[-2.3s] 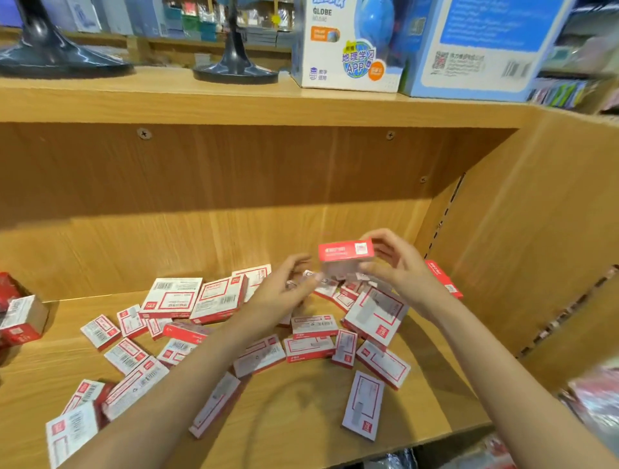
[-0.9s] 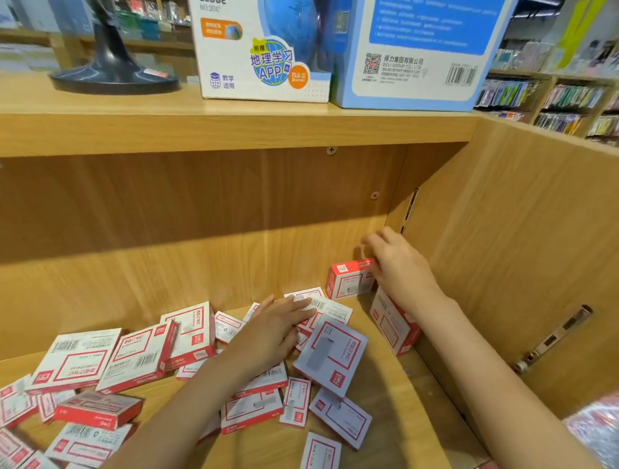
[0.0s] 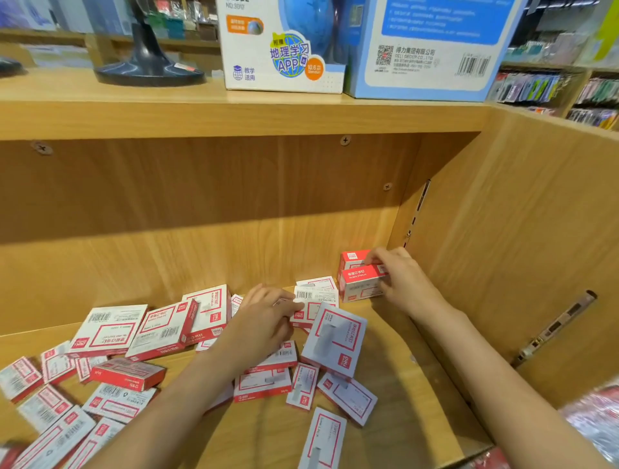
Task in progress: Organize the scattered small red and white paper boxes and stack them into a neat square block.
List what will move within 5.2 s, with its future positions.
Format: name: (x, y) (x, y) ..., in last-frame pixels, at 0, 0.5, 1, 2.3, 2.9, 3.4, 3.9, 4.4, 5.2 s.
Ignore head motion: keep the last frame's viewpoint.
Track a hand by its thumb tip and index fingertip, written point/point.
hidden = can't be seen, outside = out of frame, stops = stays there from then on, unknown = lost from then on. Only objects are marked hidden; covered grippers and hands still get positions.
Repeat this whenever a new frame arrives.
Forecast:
large red and white staple box: (354, 261) (363, 257) (359, 230) (362, 234) (361, 261) (362, 263) (363, 253) stops
large red and white staple box: (366, 282) (365, 289) (365, 290) (365, 290) (364, 290) (364, 284) (367, 272) (372, 270) (372, 270)
large red and white staple box: (335, 338) (335, 338) (335, 338) (335, 338) (335, 338) (335, 338) (335, 338) (335, 338) (345, 317)
left hand: (290, 319)/(300, 306) (349, 287)/(351, 268) (341, 266)/(329, 254) (373, 266)/(361, 245) (350, 291)/(344, 248) (350, 292)/(349, 256) (354, 282)/(348, 282) (315, 290)/(321, 288) (323, 316)/(324, 297)
right hand: (373, 281)/(364, 261) (370, 257)/(365, 240) (376, 237)/(379, 222) (353, 228)/(378, 223) (366, 264)/(361, 251) (365, 285)/(360, 254) (379, 291)/(380, 262) (335, 338)/(343, 303) (354, 316)/(354, 290)

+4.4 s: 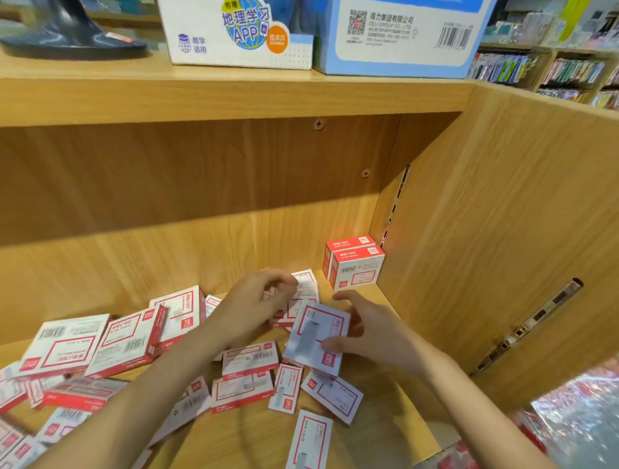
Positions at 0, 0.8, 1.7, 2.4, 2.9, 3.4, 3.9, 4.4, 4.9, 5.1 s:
large red and white staple box: (317, 337) (327, 313) (356, 291) (364, 279) stops
medium red and white staple box: (295, 298) hidden (301, 300) (284, 311) (242, 319) hidden hidden hidden hidden hidden
small red and white box: hidden hidden (335, 324) (329, 327) (330, 356) (330, 356) (330, 356) (335, 372) (333, 344) (323, 337)
small red and white box: hidden (294, 281) (294, 281) (294, 281) (294, 286) (340, 325) (350, 330) (325, 347) (328, 333) (315, 329)
left hand: (295, 286)/(301, 284) (304, 314)/(304, 294) (302, 322)/(301, 298) (283, 331)/(280, 302) (236, 344)/(234, 311) (297, 341)/(309, 316) (286, 332)/(298, 308) (292, 331)/(277, 304) (296, 334)/(297, 296) (296, 333)/(296, 306)
right hand: (318, 336)/(325, 298) (336, 312)/(336, 285) (349, 297)/(355, 268) (320, 340)/(326, 319) (305, 291)/(296, 279) (331, 338)/(347, 331) (340, 329)/(354, 299) (316, 359)/(334, 338) (329, 346)/(321, 329) (317, 341)/(311, 324)

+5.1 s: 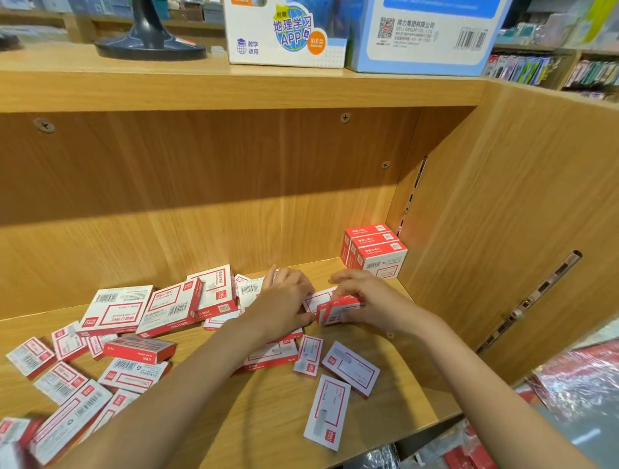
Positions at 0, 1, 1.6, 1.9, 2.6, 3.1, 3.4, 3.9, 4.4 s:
large red and white staple box: (366, 232) (369, 230) (327, 237) (327, 236) (308, 240) (279, 246) stops
large red and white staple box: (372, 241) (375, 239) (332, 244) (330, 245) (310, 251) (283, 256) stops
large red and white staple box: (383, 260) (378, 261) (333, 269) (331, 270) (312, 274) (289, 280) stops
small red and white box: (342, 311) (395, 295) (362, 254) (365, 254) stops
small red and white box: (335, 306) (390, 286) (359, 248) (363, 245) stops
small red and white box: (318, 301) (388, 280) (355, 244) (359, 240) stops
small red and white box: (350, 367) (350, 367) (350, 367) (350, 367) (350, 367) (350, 367) (353, 359) (360, 384) (337, 382)
small red and white box: (328, 412) (328, 412) (328, 412) (328, 412) (328, 412) (328, 412) (328, 412) (326, 386) (324, 364)
left hand: (317, 310)/(317, 286) (374, 260)/(364, 221) (331, 272)/(326, 227) (331, 273)/(325, 226) (310, 278)/(304, 233) (285, 304)/(283, 276) (305, 373)/(309, 337) (330, 421)/(332, 356) (318, 409)/(317, 350)
right hand: (336, 316)/(331, 302) (395, 292)/(397, 278) (371, 263)/(371, 241) (376, 263)/(372, 235) (328, 274)/(319, 240) (328, 327)/(343, 324) (339, 354)/(349, 341) (369, 398)/(344, 363) (330, 397)/(318, 349)

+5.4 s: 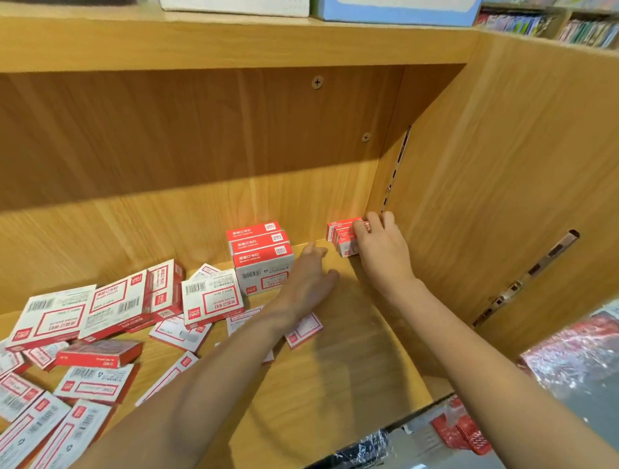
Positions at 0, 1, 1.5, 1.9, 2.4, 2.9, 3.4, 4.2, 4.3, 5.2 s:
tiny red and white box: (304, 330) (299, 332) (315, 343) (316, 340) stops
small red and white box: (244, 320) (244, 320) (244, 320) (250, 335) (289, 311) (231, 360) (217, 378) (231, 388) (219, 389) (211, 363)
small red and white box: (250, 353) (250, 353) (250, 353) (250, 353) (250, 353) (252, 374) (237, 377) (251, 387) (239, 387) (224, 365)
small red and white box: (190, 374) (190, 374) (190, 374) (190, 374) (190, 374) (190, 374) (214, 355) (247, 359) (236, 360) (228, 340)
small red and white box: (168, 378) (168, 378) (168, 378) (168, 378) (168, 378) (168, 378) (168, 378) (185, 377) (191, 372) (216, 337)
left hand: (334, 269)/(328, 243) (264, 306)/(284, 292) (238, 357)/(240, 327) (222, 325)/(214, 286) (206, 328)/(201, 319) (175, 396)/(164, 382) (193, 387)/(204, 351) (182, 394)/(179, 363) (186, 385)/(195, 356) (197, 386)/(198, 339)
right hand: (367, 252)/(365, 236) (303, 332)/(293, 304) (306, 337)/(300, 329) (251, 349)/(249, 323) (295, 307)/(285, 305) (236, 378)/(237, 359) (232, 383)/(213, 366) (233, 403)/(213, 375) (219, 404)/(201, 373) (219, 369)/(200, 316)

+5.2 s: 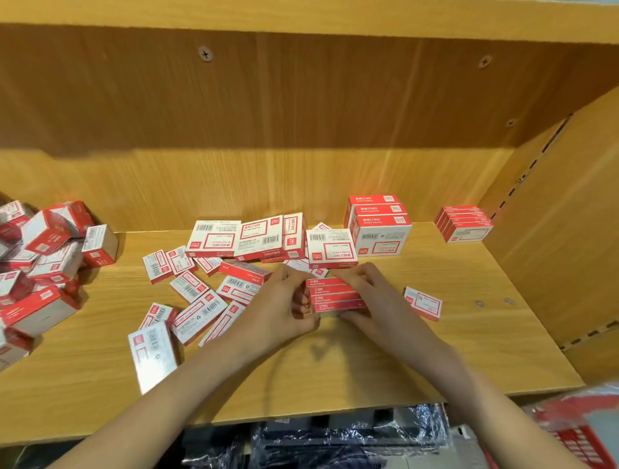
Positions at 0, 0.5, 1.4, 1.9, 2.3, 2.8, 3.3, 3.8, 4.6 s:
small red and white box: (335, 298) (483, 258) hidden hidden hidden hidden hidden hidden hidden
small red and white box: (338, 306) (480, 266) hidden hidden (483, 251) stops
small red and white box: (333, 290) (483, 249) hidden hidden hidden hidden hidden hidden hidden
small red and white box: (330, 282) (482, 242) hidden hidden hidden hidden hidden hidden hidden
small red and white box: (198, 316) (198, 316) (198, 316) (198, 316) (198, 316) (198, 316) (198, 316) (246, 316) (236, 341)
small red and white box: (223, 323) (223, 323) (223, 323) (223, 323) (223, 323) (240, 338) (285, 345) (237, 324) (248, 329)
small red and white box: (153, 355) (153, 355) (153, 355) (153, 355) (153, 355) (186, 355) (205, 320) (206, 314) (204, 324)
small red and white box: (245, 272) (245, 272) (245, 272) (245, 272) (245, 272) (252, 277) (297, 280) stops
small red and white box: (239, 289) (239, 289) (239, 289) (239, 289) (239, 289) (253, 295) (301, 299) (305, 300) (312, 301)
tiny red and white box: (159, 316) (159, 316) (159, 316) (159, 316) (159, 316) (193, 306) (227, 296) (236, 296) (236, 296)
left hand: (322, 313)/(325, 277) (437, 271)/(448, 239) (458, 273)/(460, 237) (431, 263)/(445, 241) (245, 275)/(255, 256) (218, 345)/(217, 308) (233, 299)/(226, 263) (224, 327)/(215, 270) (200, 340)/(197, 321)
right hand: (340, 305)/(331, 258) (480, 269)/(489, 235) (484, 254)/(479, 241) (483, 250)/(489, 198) (308, 293)/(288, 258) (245, 328)/(234, 300) (315, 332)/(280, 316) (266, 318)/(260, 291) (259, 338)/(237, 317)

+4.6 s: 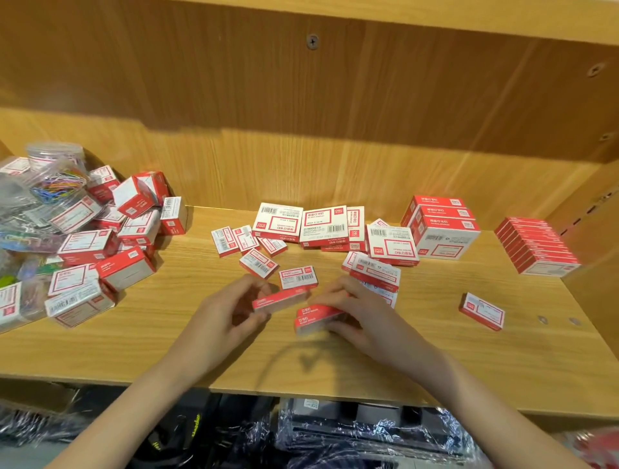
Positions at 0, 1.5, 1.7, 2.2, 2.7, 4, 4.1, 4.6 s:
small red and white box: (319, 318) (448, 348) (445, 355) (519, 330) (566, 289) hidden hidden (570, 282)
small red and white box: (315, 310) (437, 336) (433, 342) (504, 315) (557, 280) hidden hidden (567, 273)
small red and white box: (280, 299) (433, 328) (429, 335) (501, 306) (557, 272) hidden hidden (564, 266)
small red and white box: (375, 272) (399, 309) (409, 321) (488, 297) (516, 254) (510, 257) (515, 251) (558, 211)
left hand: (269, 314)/(274, 295) (386, 321)/(378, 301) (393, 329)/(388, 311) (459, 306)/(462, 283) (497, 254)/(489, 249) (479, 272)/(490, 256) (475, 271)/(487, 256) (539, 269)/(527, 226)
right hand: (324, 321)/(305, 297) (426, 354)/(424, 318) (421, 358)/(417, 324) (494, 336)/(489, 289) (563, 288)/(565, 259) (508, 270)/(510, 254) (511, 259)/(512, 247) (577, 211)/(573, 203)

